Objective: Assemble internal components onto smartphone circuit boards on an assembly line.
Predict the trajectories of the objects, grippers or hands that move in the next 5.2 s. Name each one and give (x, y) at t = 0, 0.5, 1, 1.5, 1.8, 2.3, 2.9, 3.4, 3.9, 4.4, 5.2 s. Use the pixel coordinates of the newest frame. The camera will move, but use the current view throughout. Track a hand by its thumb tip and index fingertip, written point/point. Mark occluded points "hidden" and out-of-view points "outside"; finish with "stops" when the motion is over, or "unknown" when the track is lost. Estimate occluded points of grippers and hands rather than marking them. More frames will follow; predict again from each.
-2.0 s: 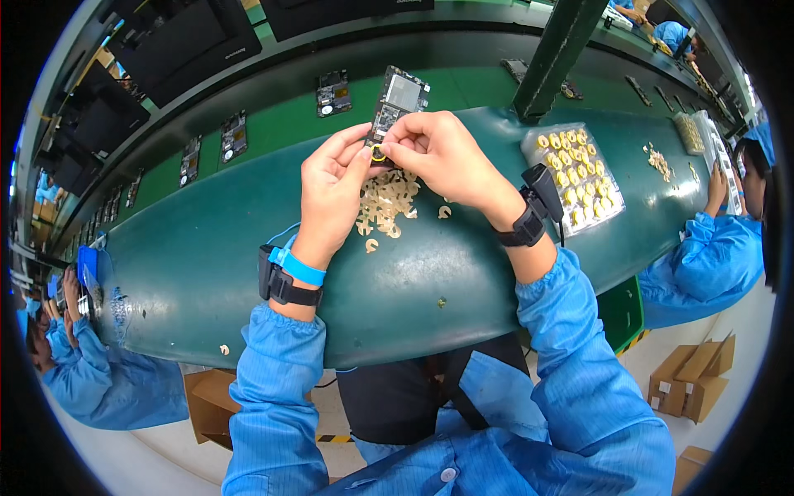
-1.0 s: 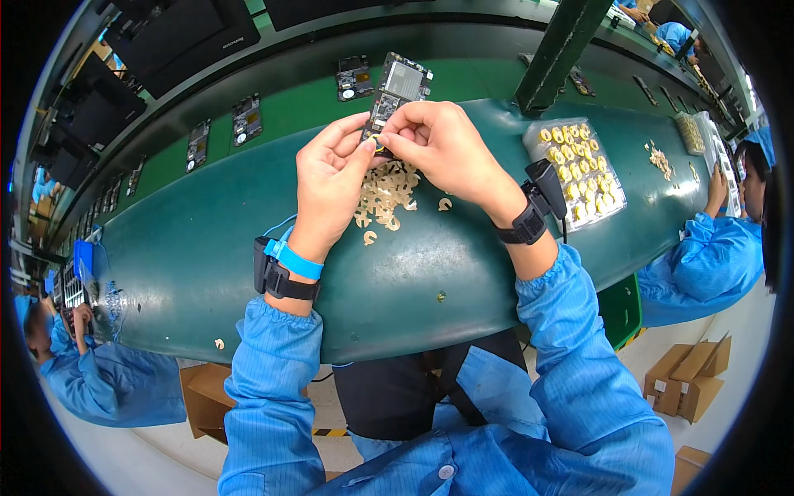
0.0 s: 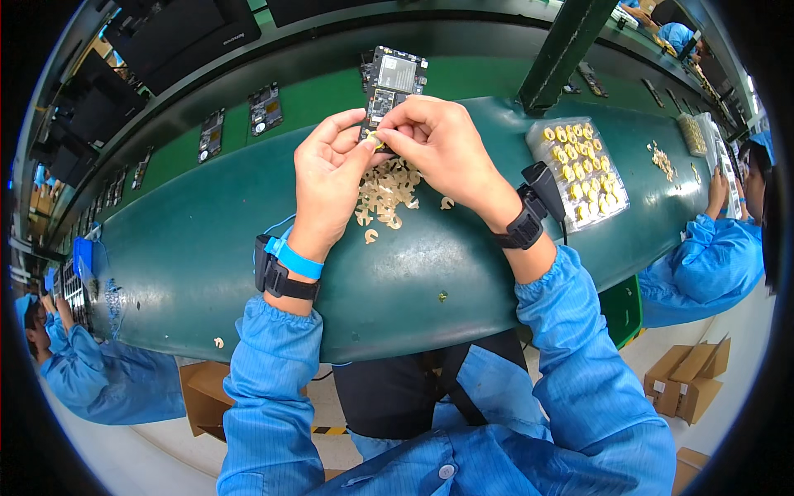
smartphone circuit board: (392, 94) (395, 93) (362, 94) (361, 109) (363, 101) (362, 80) (366, 75) (373, 36) (365, 41) (485, 37) (485, 37)
smartphone circuit board: (264, 109) (264, 109) (264, 109) (264, 109) (264, 109) (264, 109) (264, 109) (264, 109) (264, 109) (321, 63) (373, 87)
small round yellow-rimmed component: (375, 140) (373, 137) (360, 135) (338, 149) (340, 138) (356, 127) (356, 122) (374, 79) hidden hidden (455, 26)
left hand: (371, 137)/(371, 109) (373, 136)/(370, 112) (366, 130)/(361, 110) (397, 140)/(388, 118) (395, 147)/(384, 121) (369, 142)/(367, 117) (372, 144)/(366, 116) (340, 133)/(331, 117) (347, 142)/(344, 122) (351, 140)/(354, 132) (354, 133)/(359, 114)
right hand: (385, 136)/(390, 129) (386, 136)/(390, 130) (395, 115)/(419, 82) (417, 121)/(430, 93) (416, 125)/(432, 103) (400, 120)/(417, 97) (402, 118)/(420, 99) (392, 60)/(400, 40) (372, 80)/(378, 71) (354, 91)/(366, 74) (581, 185)/(580, 172)

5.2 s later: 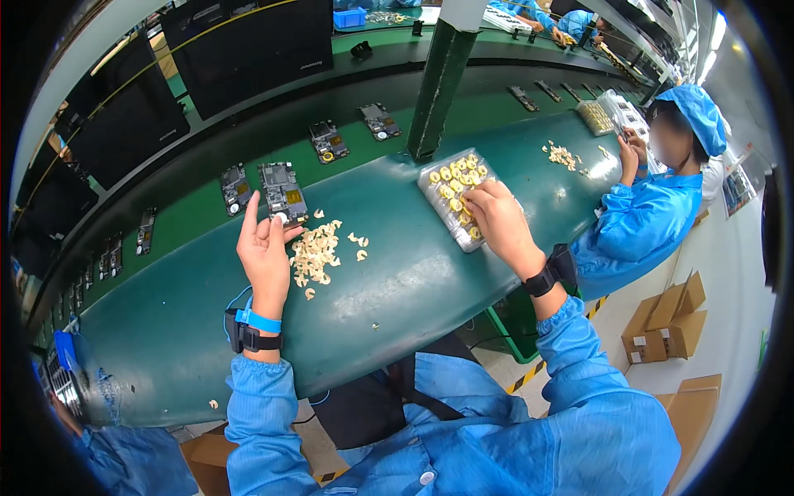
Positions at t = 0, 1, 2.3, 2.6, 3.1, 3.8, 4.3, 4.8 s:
smartphone circuit board: (283, 193) (292, 202) (293, 200) (294, 208) (297, 197) (308, 190) stops
small round yellow-rimmed component: (464, 197) (288, 215) stops
left hand: (279, 215)/(279, 198) (280, 216)/(292, 215) (287, 219)/(293, 214) (280, 217)/(294, 217) (289, 220)/(296, 215) (286, 216)/(292, 198) stops
right hand: (472, 208)/(469, 198) (299, 217)/(300, 210) (303, 218)/(301, 209) (307, 221)/(303, 215) (303, 215)/(304, 208) (305, 212)/(311, 210) (303, 215)/(311, 212) (299, 216)/(310, 210)

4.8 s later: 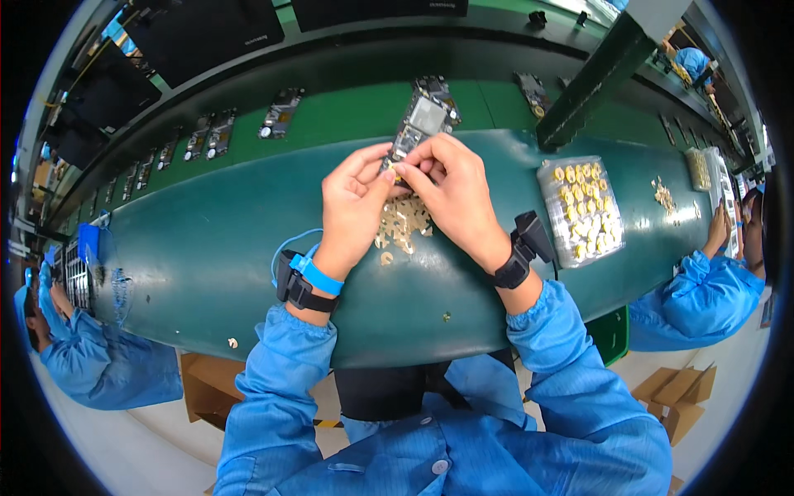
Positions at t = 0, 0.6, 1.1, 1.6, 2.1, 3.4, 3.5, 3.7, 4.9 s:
smartphone circuit board: (417, 136) (400, 102) (534, 93) stops
smartphone circuit board: (280, 113) (280, 113) (280, 113) (280, 113) (280, 113) (348, 91) (348, 90) (356, 95) (413, 89)
smartphone circuit board: (220, 133) (220, 133) (220, 133) (220, 133) (220, 133) (220, 133) (220, 133) (220, 133) (295, 103)
small round yellow-rimmed component: (393, 170) (389, 131) (509, 107) stops
left hand: (394, 171)/(397, 146) (372, 158)/(358, 137) (364, 160)/(360, 142) (369, 155)/(374, 143) (380, 157)/(387, 145) (343, 161)/(337, 147) (345, 163)/(339, 149) (348, 162)/(347, 150) (309, 159)/(304, 147)
right hand: (404, 170)/(418, 167) (404, 123)/(408, 132) (392, 107)/(386, 90) outside outside (343, 115)/(359, 76) (344, 113)/(357, 74) (359, 105)/(373, 75) (318, 111)/(332, 72)

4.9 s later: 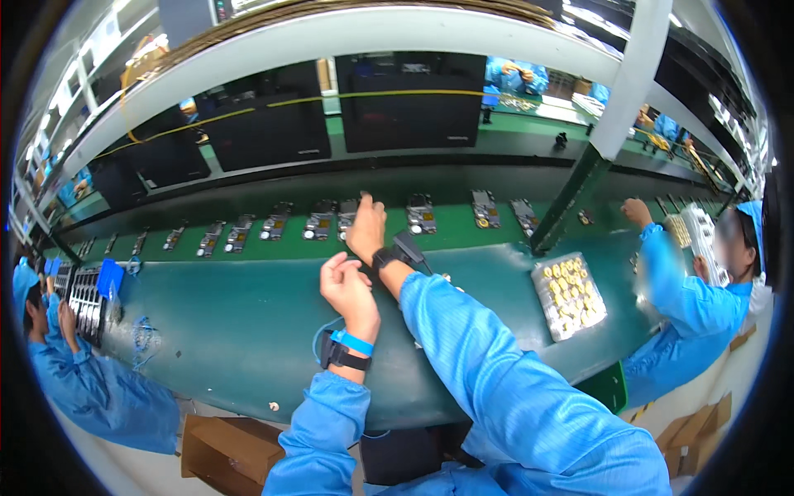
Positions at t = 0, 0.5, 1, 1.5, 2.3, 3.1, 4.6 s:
smartphone circuit board: (349, 218) (373, 226) (446, 253) (446, 255) (435, 267) (427, 254) (432, 256)
small round yellow-rimmed component: hidden hidden hidden (575, 278) (425, 269) stops
left hand: (350, 264)/(345, 253) (388, 260)/(388, 268) (409, 270)/(414, 266) (413, 272)/(420, 267) (412, 266)/(422, 270) (405, 268)/(410, 265) (398, 262)/(414, 266)
right hand: (351, 224)/(365, 191) (379, 227)/(381, 213) (471, 275)/(476, 263) (573, 279)/(575, 276) (424, 264)/(422, 262) stops

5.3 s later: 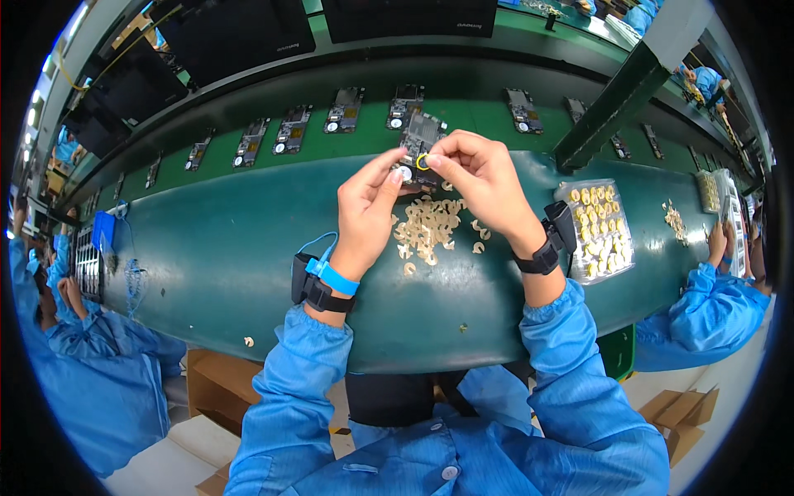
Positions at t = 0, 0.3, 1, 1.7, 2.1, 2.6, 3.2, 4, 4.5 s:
smartphone circuit board: (419, 149) (430, 143) (434, 141) (419, 136) (506, 104) (535, 115) stops
smartphone circuit board: (404, 105) (404, 105) (404, 105) (404, 105) (404, 105) (449, 99) (474, 104) (413, 136) (434, 156)
small round yellow-rimmed component: (423, 161) (412, 176) (409, 174) (395, 170) (497, 127) (533, 130) stops
left hand: (401, 171)/(410, 153) (399, 170)/(405, 148) (406, 173)/(409, 148) (391, 164)/(393, 146) (407, 161)/(407, 146) (412, 174)/(423, 176) (420, 170)/(425, 164) (403, 168)/(413, 154) (406, 174)/(415, 154)
right hand: (431, 160)/(433, 162) (424, 173)/(430, 172) (421, 175)/(430, 173) (430, 157)/(457, 164) (514, 102)/(524, 100) (455, 111)/(473, 100) (481, 114)/(492, 102) (600, 198)/(603, 195) (609, 218)/(609, 212)

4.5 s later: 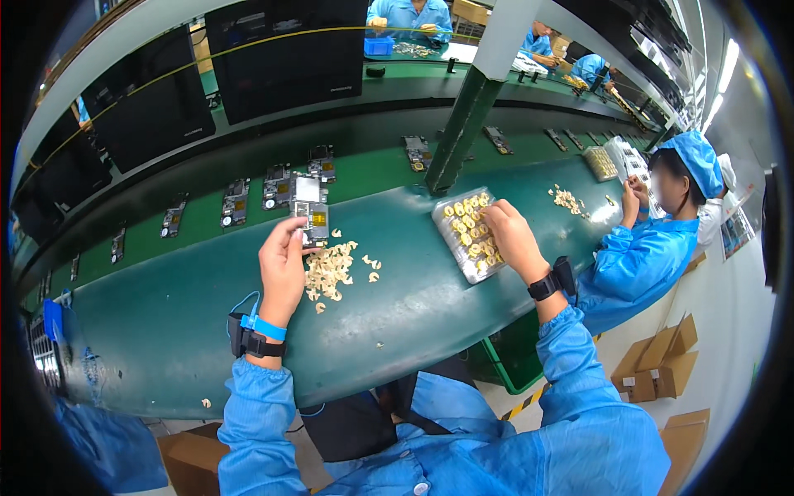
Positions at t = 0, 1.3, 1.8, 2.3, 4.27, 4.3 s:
small round yellow-rimmed component: (483, 213) (312, 233) (312, 234) (310, 234) (314, 242) (315, 242)
left hand: (299, 231)/(303, 213) (309, 237)/(315, 235) (310, 236)/(314, 232) (303, 236)/(308, 232) (304, 232)/(310, 217) (304, 232)/(311, 218)
right hand: (489, 220)/(487, 214) (322, 234)/(321, 230) (323, 239)/(323, 232) (321, 240)/(322, 234) (324, 236)/(329, 235) (325, 236)/(330, 235)

